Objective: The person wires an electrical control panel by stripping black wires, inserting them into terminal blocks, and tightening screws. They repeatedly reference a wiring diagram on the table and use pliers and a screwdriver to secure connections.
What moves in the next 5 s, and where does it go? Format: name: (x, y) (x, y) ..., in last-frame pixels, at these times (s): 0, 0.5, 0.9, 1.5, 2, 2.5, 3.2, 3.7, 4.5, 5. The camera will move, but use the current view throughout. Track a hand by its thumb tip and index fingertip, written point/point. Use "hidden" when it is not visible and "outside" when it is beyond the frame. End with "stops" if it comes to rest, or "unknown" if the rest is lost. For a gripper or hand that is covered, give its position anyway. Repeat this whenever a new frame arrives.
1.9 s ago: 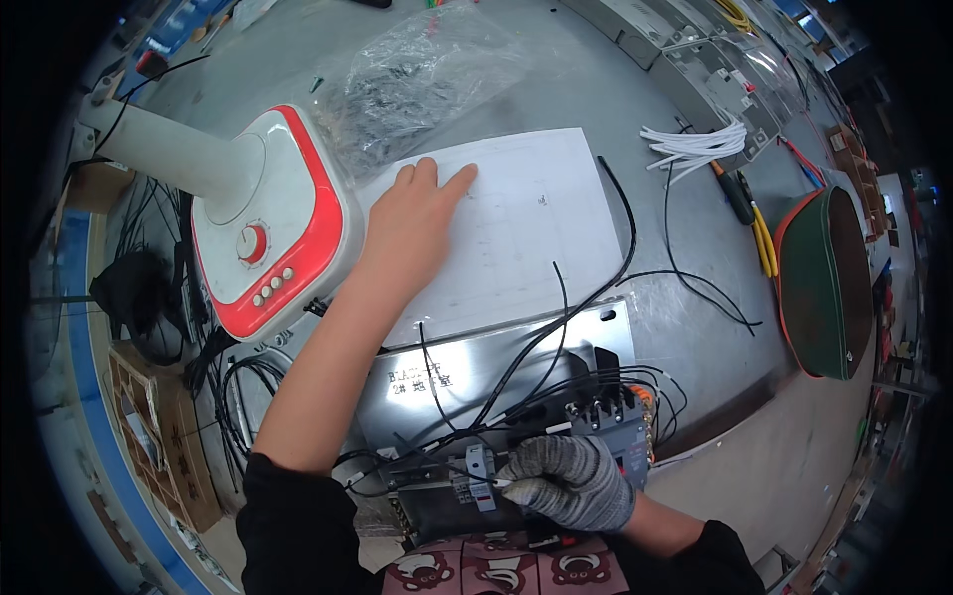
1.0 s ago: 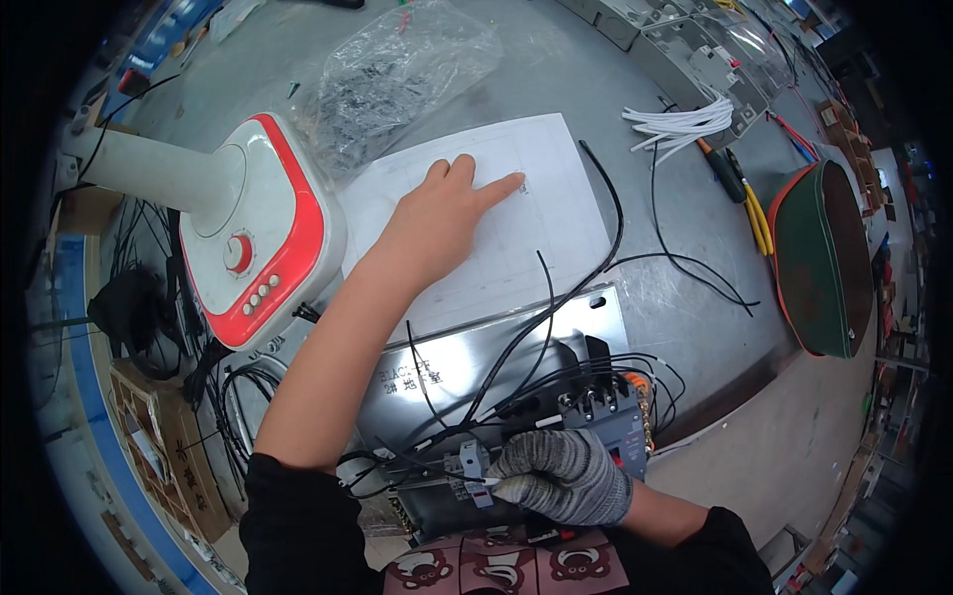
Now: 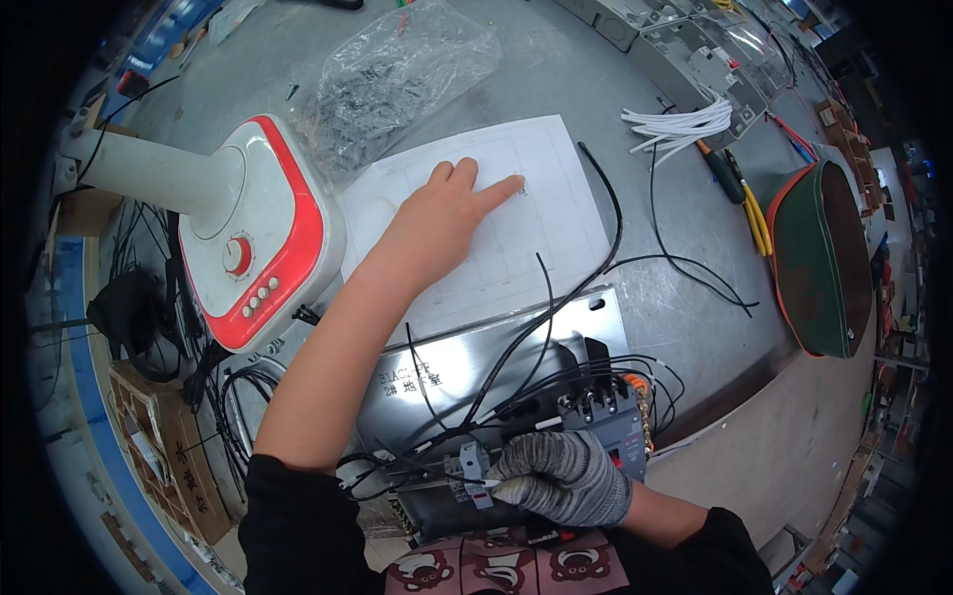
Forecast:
thin black wire with white marker sleeves: (485, 482) (486, 482) (486, 482) (485, 480) (496, 532) outside outside outside outside (445, 587)
left hand: (455, 214)/(514, 182) (456, 214)/(513, 182) (454, 217)/(509, 181) (452, 218)/(492, 178) (378, 267)/(413, 198) outside outside outside outside outside/(438, 586)
right hand: (497, 498)/(483, 473) (499, 500)/(484, 473) (499, 497)/(484, 472) (498, 497)/(483, 470) (514, 553)/(509, 523) outside outside outside/(557, 592) (515, 591)/(512, 575) (472, 590)/(469, 571)

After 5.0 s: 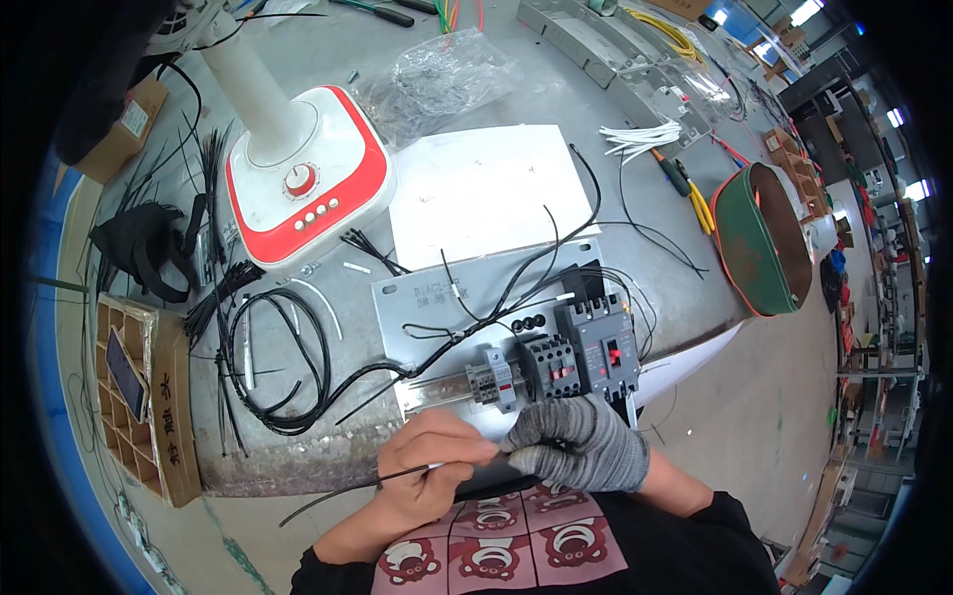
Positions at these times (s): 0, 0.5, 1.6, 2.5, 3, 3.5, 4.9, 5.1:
thin black wire with white marker sleeves: (491, 455) (528, 410) (569, 448) (579, 414) (619, 403) (685, 402) (585, 347) (584, 344)
left hand: (468, 473)/(486, 449) (472, 410)/(492, 397) (502, 467)/(526, 445) (449, 410)/(477, 391) (511, 445)/(535, 402) (637, 452)/(652, 416) (545, 363)/(548, 338) (548, 358)/(552, 336)
right hand: (515, 463)/(509, 446) (568, 420)/(560, 406) (621, 437)/(612, 428) (649, 393)/(610, 395) (675, 408)/(663, 394) (717, 405)/(706, 391) (623, 344)/(618, 336) (619, 345)/(615, 337)

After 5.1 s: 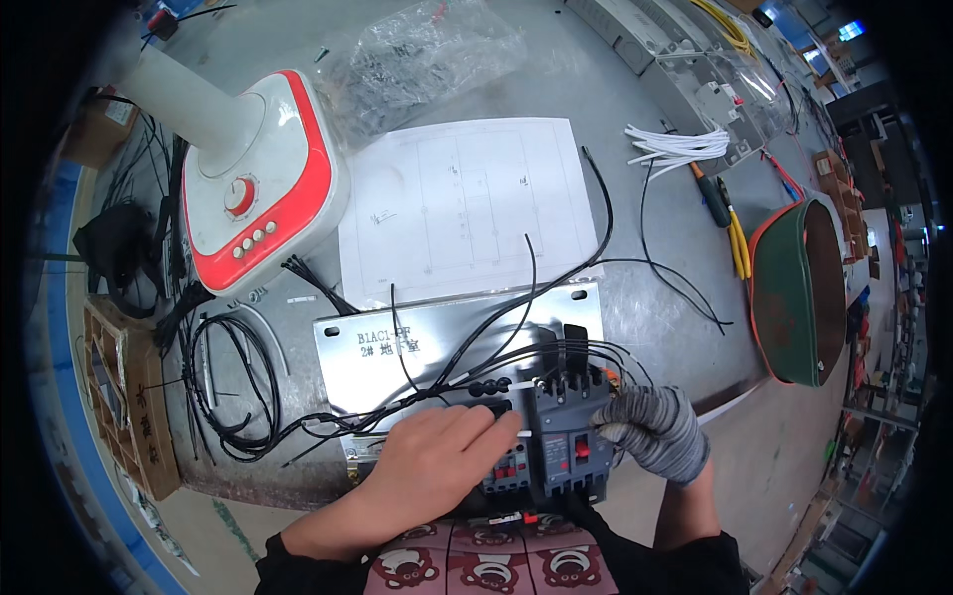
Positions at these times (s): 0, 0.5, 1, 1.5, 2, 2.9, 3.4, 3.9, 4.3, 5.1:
left hand: (500, 446)/(508, 424) (510, 444)/(544, 411) (513, 440)/(541, 409) stops
right hand: (596, 433)/(596, 419) (574, 427)/(573, 414) stops

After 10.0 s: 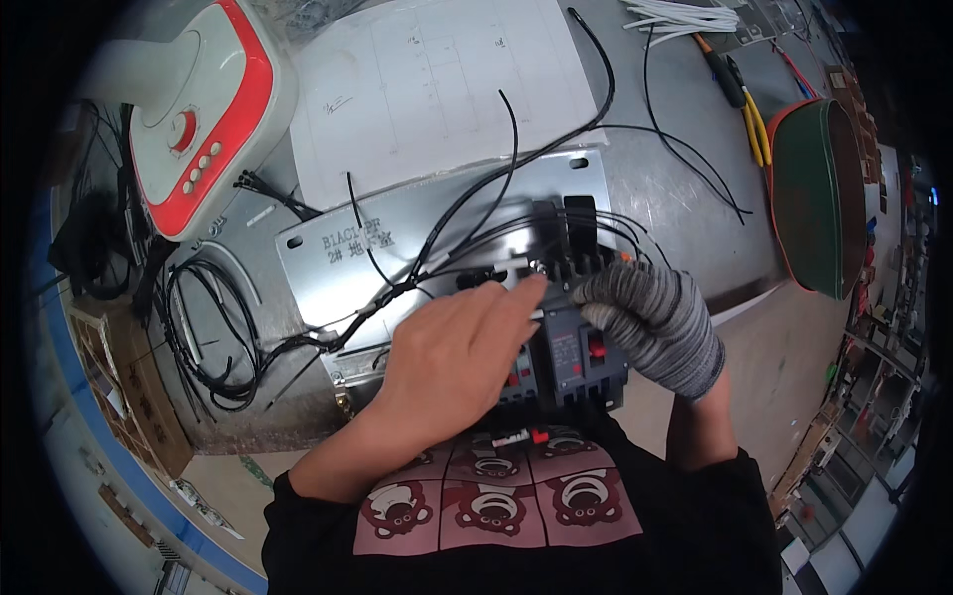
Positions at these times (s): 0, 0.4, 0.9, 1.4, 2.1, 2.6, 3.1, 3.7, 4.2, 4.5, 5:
thin black wire with white marker sleeves: (555, 309) (561, 343) (556, 428) (538, 486) (513, 493) (499, 531) (554, 443) (580, 445) (529, 433) (551, 412) (447, 345)
left hand: (514, 328)/(536, 289) (490, 376)/(504, 332) (393, 468)/(391, 471) (380, 521)/(378, 506) (422, 530)/(424, 512) (360, 557)/(361, 546) (423, 557)/(429, 497) (421, 465)/(415, 456) (396, 398)/(392, 390) (477, 441)/(473, 430) (489, 390)/(485, 396)
right hand: (587, 312)/(586, 291) (624, 342)/(617, 325) (660, 396)/(658, 373) (692, 445)/(692, 431) (608, 459)/(607, 447) (595, 513)/(576, 477) (700, 458)/(698, 440) (666, 445)/(654, 417) (600, 461)/(606, 450) (649, 418)/(657, 398) (466, 275)/(465, 248)

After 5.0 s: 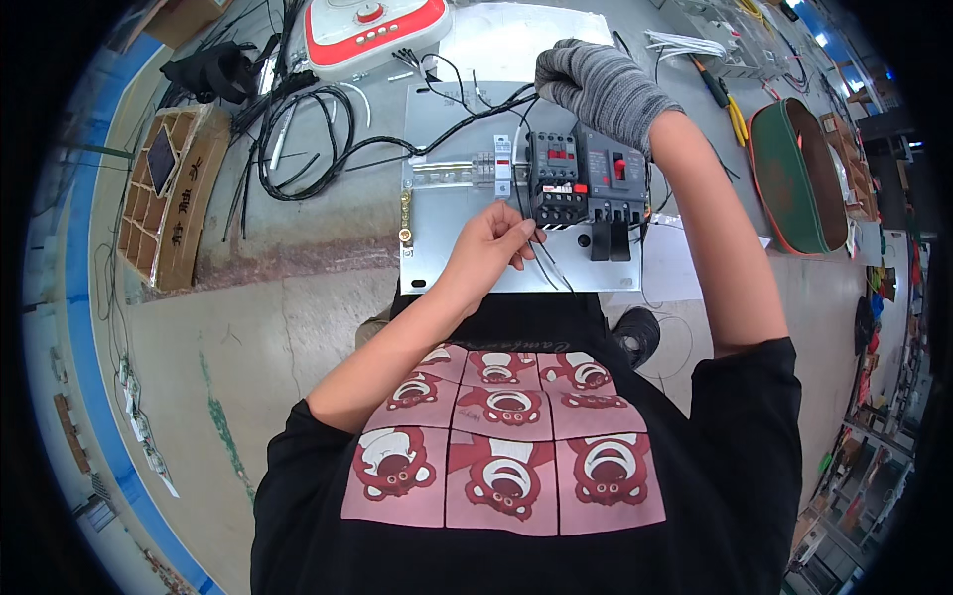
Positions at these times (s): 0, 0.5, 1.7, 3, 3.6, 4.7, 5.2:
thin black wire with white marker sleeves: (517, 149) (520, 163) (521, 135) (529, 132) (531, 128) (539, 129) (542, 126)
left hand: (530, 224)/(525, 233) (521, 244)/(518, 236) (513, 126)/(501, 124) (510, 144)/(510, 131) (509, 146)/(514, 131) (507, 145)/(523, 135) (535, 141)/(522, 132)
right hand: (547, 85)/(548, 77) (534, 97)/(530, 91) (598, 106)/(598, 103) (589, 135)/(592, 131) (582, 134)/(584, 129) (589, 126)/(593, 115) (578, 115)/(585, 111)

